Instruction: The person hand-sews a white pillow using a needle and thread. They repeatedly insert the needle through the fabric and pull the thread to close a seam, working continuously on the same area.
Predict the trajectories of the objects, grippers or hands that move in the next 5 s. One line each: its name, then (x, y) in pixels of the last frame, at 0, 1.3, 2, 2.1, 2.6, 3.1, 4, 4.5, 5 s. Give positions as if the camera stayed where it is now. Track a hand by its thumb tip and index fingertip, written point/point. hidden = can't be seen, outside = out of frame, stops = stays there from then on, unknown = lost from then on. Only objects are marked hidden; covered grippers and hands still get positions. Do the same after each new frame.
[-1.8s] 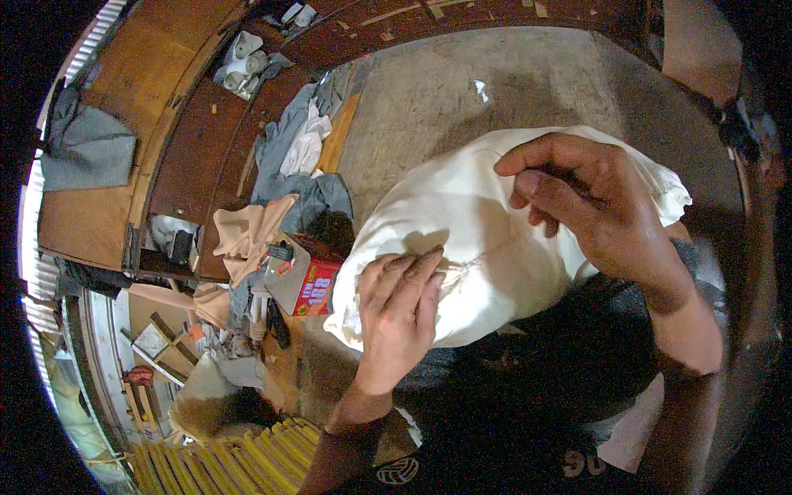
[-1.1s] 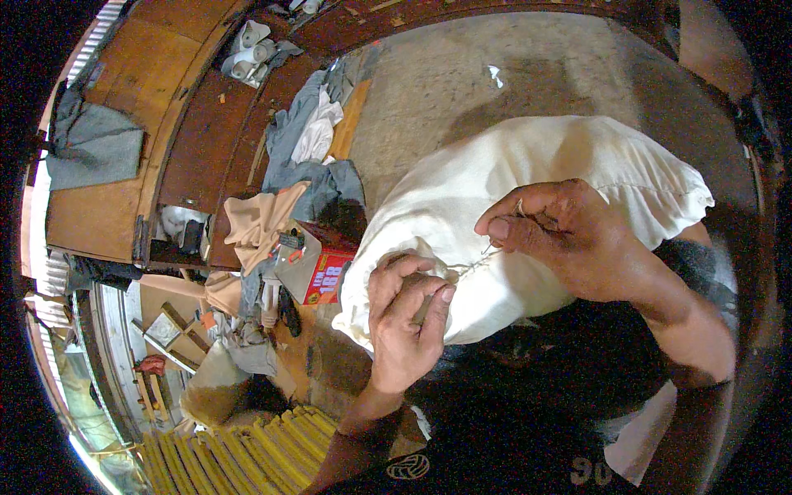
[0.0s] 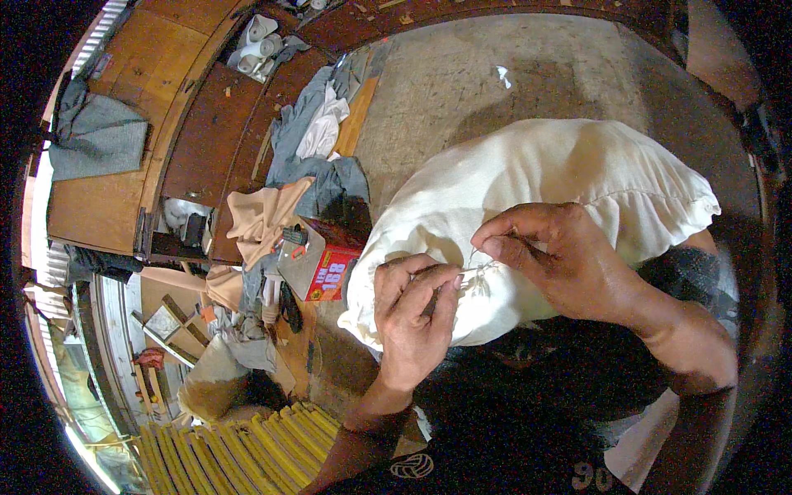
curved needle with thread: (471, 255) (476, 255) (474, 255) (474, 257) (478, 258) (480, 262) (466, 350) (426, 406) (371, 453)
left hand: (453, 282)/(453, 269) (470, 302)/(463, 289) (468, 297)/(463, 288) (466, 296)/(462, 287) (466, 289)/(462, 281) (468, 286)/(463, 279) (457, 353)/(457, 356) (420, 426)/(417, 425) (378, 456)/(369, 454)
right hand: (490, 245)/(487, 246) (487, 235)/(486, 248) (482, 235)/(482, 254) (483, 237)/(484, 256) (478, 241)/(486, 259) (475, 249)/(484, 265) (478, 262)/(475, 240) (539, 209)/(495, 181) (565, 165)/(524, 134)

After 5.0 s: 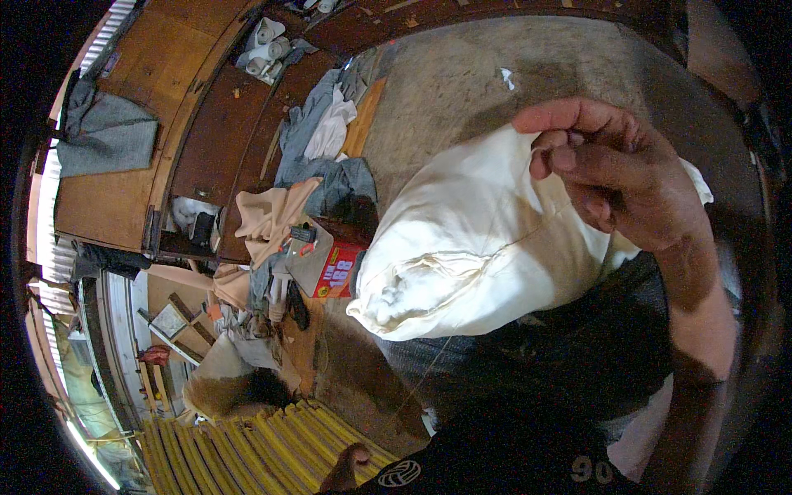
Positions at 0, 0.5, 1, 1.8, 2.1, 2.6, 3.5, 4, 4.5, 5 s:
curved needle with thread: (375, 450) (419, 372) (415, 421) (388, 421) (390, 390) (435, 355) (475, 250) (466, 247) (464, 247) (470, 247)
left hand: (382, 454)/(374, 451) (432, 374)/(421, 357) (404, 422)/(409, 425) (393, 412)/(390, 413) (371, 392)/(388, 376) (420, 372)/(410, 331) (446, 275)/(444, 262) (436, 274)/(437, 263) (436, 273)/(437, 265) (463, 296)/(455, 281)
right hand: (558, 153)/(521, 126) (532, 175)/(503, 153) (508, 239)/(486, 217) (532, 204)/(531, 194) (474, 329)/(475, 314) (451, 363)/(449, 354) (489, 240)/(496, 237) (485, 241)/(490, 241) (479, 238)/(488, 244) (480, 226)/(488, 244)

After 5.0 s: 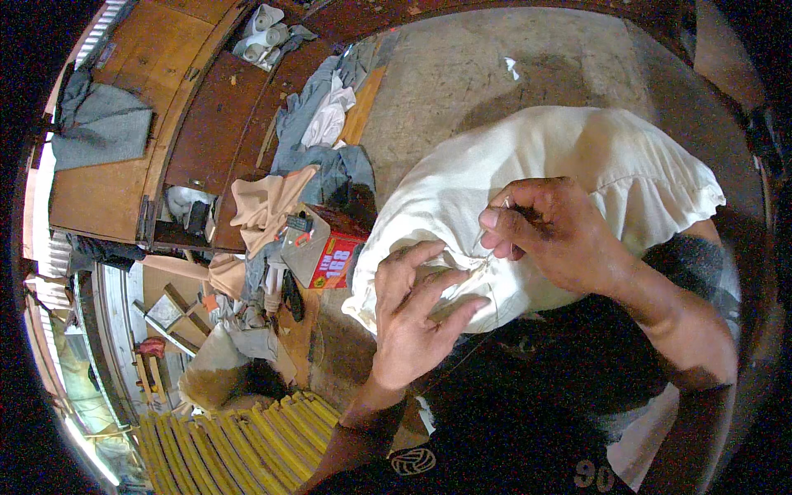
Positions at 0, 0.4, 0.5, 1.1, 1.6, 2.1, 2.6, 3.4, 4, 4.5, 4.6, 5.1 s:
white stuffed pillow: (517, 208) (520, 210) (521, 211) (520, 211) (520, 211) (522, 212) (520, 214) (500, 219) (500, 219) (500, 219) (500, 219) (511, 214)
curved needle with thread: (478, 241) (478, 249) (479, 250) (480, 251) (483, 249) (480, 259) (483, 265) (375, 401) (370, 399) (421, 387) (398, 402) (408, 431)
left hand: (467, 293)/(459, 277) (460, 281)/(454, 271) (460, 282)/(456, 272) (463, 281)/(457, 270) (467, 279)/(459, 270) (465, 274)/(462, 266) (470, 297)/(473, 293) (395, 405)/(401, 383) (379, 388)/(368, 377) (420, 393)/(427, 401) (389, 405)/(397, 416) (402, 426)/(405, 430)
right hand: (489, 219)/(496, 239) (484, 236)/(491, 246) (484, 236)/(493, 246) (482, 237)/(492, 249) (481, 230)/(499, 251) (476, 252)/(491, 269) (474, 244)/(484, 256) (533, 183)/(498, 165) (572, 154)/(534, 133) (544, 203)/(519, 176) (528, 234)/(507, 202) (543, 238)/(539, 221)

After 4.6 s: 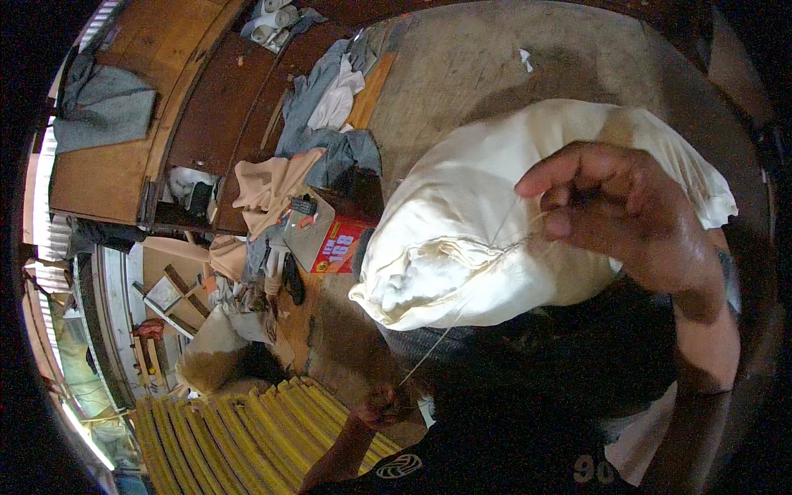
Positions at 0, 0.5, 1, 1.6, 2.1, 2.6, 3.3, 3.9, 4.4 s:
white stuffed pillow: (522, 208) (529, 205) (534, 203) (538, 202) (538, 202) (538, 202) (542, 199) (536, 199) hidden
curved needle with thread: (398, 390) (405, 420) (392, 406) (377, 371) (437, 352) (754, 200) (536, 218) (494, 233) (486, 235)
left hand: (389, 393)/(396, 404) (399, 414)/(402, 419) (401, 402)/(401, 403) (373, 368)/(387, 354) (404, 396)/(403, 315) (422, 421)/(451, 388) (458, 256)/(457, 234) (458, 262)/(463, 250) unknown
right hand: (551, 228)/(530, 194) (560, 233)/(557, 215) (570, 220)/(559, 202) (549, 240)/(547, 224) (462, 380)/(435, 357) (691, 166)/(672, 134) (541, 200)/(523, 192) (508, 219)/(516, 219) (506, 220)/(513, 221)

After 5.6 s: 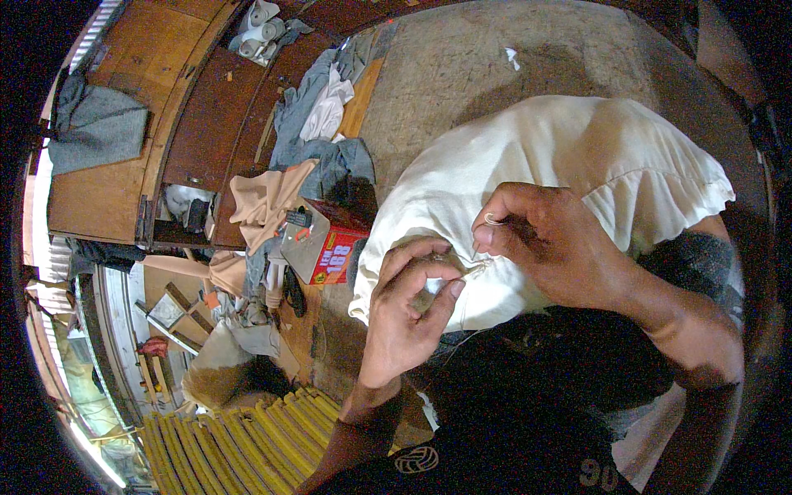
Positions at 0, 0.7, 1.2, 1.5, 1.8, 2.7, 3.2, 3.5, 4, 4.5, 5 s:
curved needle with thread: (475, 247) (481, 254) (466, 342) (447, 397) (392, 400) (439, 369) (408, 427) (404, 426) (403, 379) (439, 368) (642, 144)
left hand: (455, 285)/(452, 274) (461, 291)/(463, 277) (462, 349)/(462, 348) (442, 434)/(450, 419) (398, 418)/(400, 411) (442, 380)/(442, 366) (399, 420)/(410, 421) (401, 424)/(402, 422) (400, 378)/(426, 369) (410, 360)/(453, 306) (387, 394)/(384, 366)
right hand: (482, 235)/(491, 238) (483, 234)/(484, 231) (487, 241)/(481, 223) (503, 237)/(476, 219) (628, 116)/(562, 86) (580, 181)/(533, 147) (545, 243)/(529, 219) (554, 232)/(547, 213) (492, 344)/(477, 325) (474, 386)/(457, 369) (637, 117)/(624, 112)

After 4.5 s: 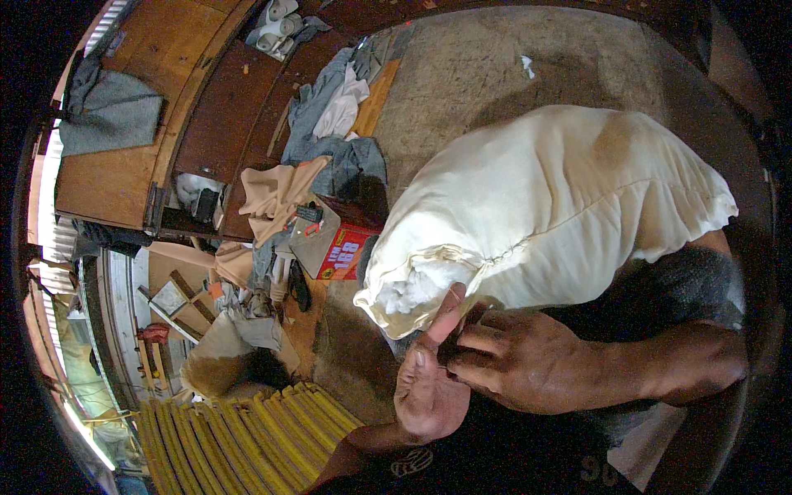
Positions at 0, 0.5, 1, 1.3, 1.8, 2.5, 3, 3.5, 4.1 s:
curved needle with thread: (443, 364) (647, 155) (502, 223) (482, 229) (474, 248) (476, 253) stops
left hand: (416, 354)/(460, 303) (389, 389)/(388, 362) (449, 268)/(450, 246) (457, 262)/(457, 247) (448, 269)/(449, 257) (448, 271)/(445, 257) (462, 291)/(458, 279) (459, 281)/(457, 272) (466, 275)/(463, 261)
right hand: (476, 383)/(460, 366) (643, 130)/(631, 124) (547, 211)/(525, 211) (511, 219)/(496, 221) (503, 240)/(496, 234) (500, 242)/(492, 242) (493, 231)/(489, 235) (492, 234)/(490, 243) (486, 244)/(480, 242)

